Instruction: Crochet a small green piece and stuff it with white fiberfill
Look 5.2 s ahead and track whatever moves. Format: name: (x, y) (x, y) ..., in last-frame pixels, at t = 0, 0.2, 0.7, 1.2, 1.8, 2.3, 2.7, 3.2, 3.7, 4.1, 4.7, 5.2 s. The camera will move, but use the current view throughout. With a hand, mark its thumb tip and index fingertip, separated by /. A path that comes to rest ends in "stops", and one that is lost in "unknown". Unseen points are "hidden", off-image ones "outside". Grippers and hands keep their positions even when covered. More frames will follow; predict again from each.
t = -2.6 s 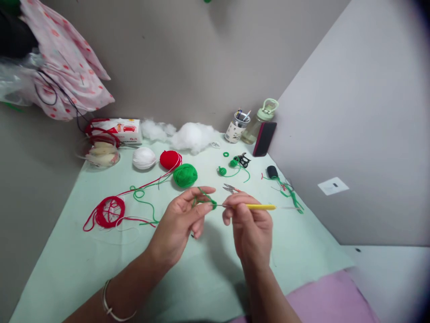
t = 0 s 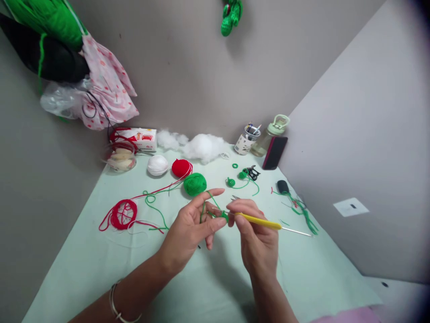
yellow-handled crochet hook: (259, 222) (262, 220) (267, 212) (266, 256) (272, 224) (273, 219) (265, 215) (259, 257) (267, 225) (263, 221) (266, 218) (269, 214)
left hand: (232, 219)/(224, 191) (229, 216)/(225, 193) (226, 216)/(225, 197) (226, 217)/(223, 198) (229, 215)/(229, 198) (226, 210)/(225, 196) (227, 213)/(228, 199) (230, 218)/(225, 198) (228, 213)/(226, 196) (231, 217)/(230, 201) (227, 212)/(227, 199) (228, 212)/(231, 204)
right hand: (236, 215)/(230, 210) (240, 212)/(236, 209) (253, 208)/(240, 212) (239, 233)/(226, 229) (249, 217)/(237, 217) (251, 212)/(240, 212) (249, 210)/(239, 212) (233, 232)/(222, 224) (245, 216)/(235, 216) (245, 215)/(235, 216) (248, 213)/(239, 213) (256, 209)/(244, 214)

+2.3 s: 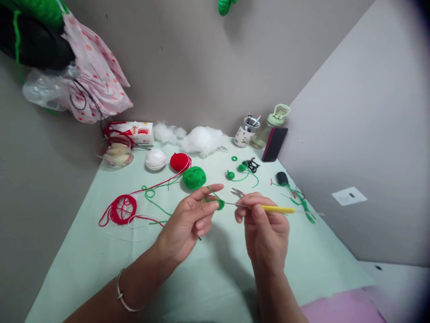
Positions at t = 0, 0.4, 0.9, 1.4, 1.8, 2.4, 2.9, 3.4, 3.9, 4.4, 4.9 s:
yellow-handled crochet hook: (273, 209) (265, 206) (259, 247) (267, 216) (263, 212) (266, 209) (269, 204) (266, 250) (274, 213) (264, 214) (265, 212)
small green crochet piece: (220, 205) (225, 209) (222, 210) (222, 208) (225, 211) (223, 209) (226, 211) (224, 209) stops
left hand: (225, 202)/(224, 189) (227, 205)/(227, 191) (229, 210)/(224, 191) (227, 205)/(226, 188) (230, 209)/(229, 194) (226, 204)/(226, 192) (227, 204)/(230, 196) (227, 208)/(225, 194) (226, 203)/(225, 187) (231, 207)/(229, 192) (226, 204)/(226, 191)
right hand: (251, 204)/(240, 204) (249, 201)/(238, 204) (233, 223)/(221, 216) (245, 207)/(235, 208) (244, 206)/(235, 208) (247, 204)/(239, 205) (256, 200)/(243, 205) (236, 224)/(224, 217) (253, 207)/(242, 209) (240, 206)/(233, 204) (245, 207)/(236, 207)

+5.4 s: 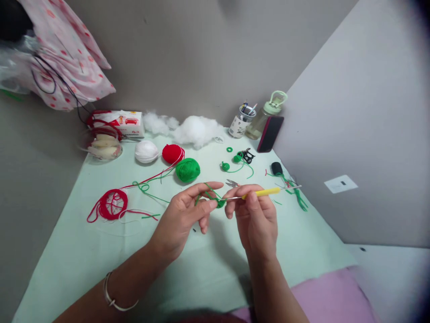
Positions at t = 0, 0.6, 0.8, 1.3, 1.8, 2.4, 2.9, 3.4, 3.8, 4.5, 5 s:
yellow-handled crochet hook: (261, 193) (273, 206) (275, 216) (272, 222) (270, 223) (270, 224) (230, 246) (262, 197) (256, 213) (254, 207) (244, 219)
left hand: (222, 199)/(223, 186) (221, 199)/(221, 186) (219, 199)/(220, 185) (221, 199)/(220, 186) (219, 201)/(219, 186) (214, 201)/(217, 184) (218, 194)/(217, 176) (217, 198)/(217, 180) (222, 200)/(220, 176) (220, 197)/(219, 181) (221, 198)/(215, 174)
right hand: (250, 189)/(237, 196) (250, 201)/(238, 203) (245, 206)/(233, 207) (243, 210)/(229, 211) (239, 210)/(226, 212) (236, 210)/(223, 211) (222, 213)/(210, 207) (243, 195)/(232, 197) (232, 204)/(224, 201) (228, 202)/(220, 199) (225, 201)/(217, 198)

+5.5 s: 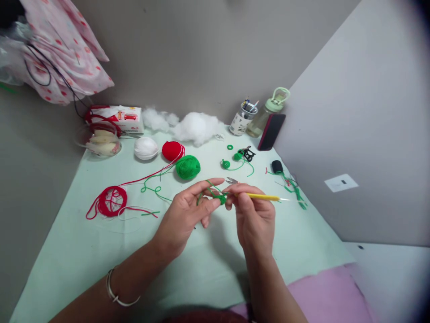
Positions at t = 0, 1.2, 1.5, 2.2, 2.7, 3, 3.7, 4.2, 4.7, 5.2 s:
yellow-handled crochet hook: (259, 196) (274, 202) (276, 210) (260, 249) (234, 243) (270, 202) (256, 196) (254, 189) (250, 204) (238, 237)
small green crochet piece: (221, 199) (219, 200) (219, 200) (217, 197) (217, 201) (213, 197) (215, 198) (217, 203) (221, 213) (204, 232)
left hand: (225, 198)/(226, 180) (223, 198)/(221, 178) (222, 199)/(221, 179) (221, 197)/(217, 178) (226, 205)/(219, 176) (218, 194)/(218, 178) (221, 197)/(220, 179) (224, 203)/(230, 188) (224, 208)/(221, 197) (209, 227)/(203, 211)
right hand: (238, 191)/(231, 190) (251, 198)/(241, 199) (249, 202)/(237, 203) (231, 215)/(220, 213) (223, 210)/(211, 207) (249, 197)/(237, 196) (238, 191)/(232, 192) (248, 185)/(239, 191) (229, 199)/(222, 198) (205, 229)/(206, 229)

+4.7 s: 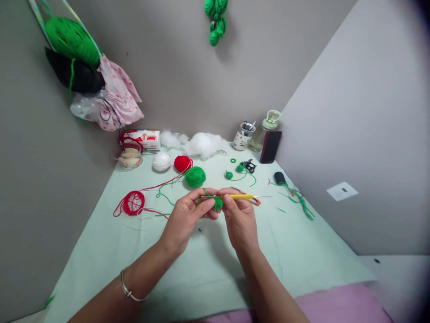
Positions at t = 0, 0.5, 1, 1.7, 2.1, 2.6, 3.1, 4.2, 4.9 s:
yellow-handled crochet hook: (240, 196) (229, 220) (218, 216) (199, 223) (184, 221) (183, 224) (182, 226) (178, 240) (182, 232)
small green crochet piece: (218, 204) (204, 217) (200, 200) (198, 199) (196, 205) (195, 205) (193, 207) (191, 214) (193, 213)
left hand: (219, 197)/(218, 192) (207, 211)/(204, 203) (201, 196)/(200, 188) (200, 193)/(199, 192) (195, 199)/(195, 197) (193, 203)/(194, 202) (192, 200)/(190, 204) (200, 221)/(193, 218) (198, 215)/(197, 211)
right hand: (224, 193)/(219, 193) (205, 214)/(206, 214) (206, 202)/(201, 205) (200, 209)/(187, 201) (192, 210)/(193, 197) (193, 206)/(198, 208) (198, 207)/(196, 209) (203, 198)/(211, 209) (207, 194)/(209, 206)

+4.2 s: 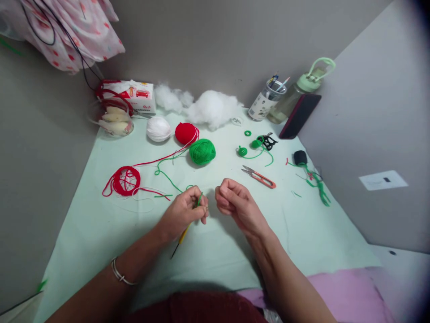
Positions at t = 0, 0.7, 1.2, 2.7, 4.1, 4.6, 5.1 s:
yellow-handled crochet hook: (184, 233) (189, 225) (181, 240) (187, 223) (181, 210) hidden hidden
left hand: (212, 210)/(202, 206) (209, 205)/(207, 198) (208, 216)/(197, 211) (204, 205)/(199, 191) (191, 204)/(198, 201) (189, 204)/(201, 207) (198, 200)/(198, 206)
right hand: (219, 186)/(226, 198) (223, 181)/(224, 194) (201, 201)/(212, 212) (207, 197)/(203, 199) (209, 207)/(205, 213) (202, 209)/(199, 214) (197, 212)/(190, 214)

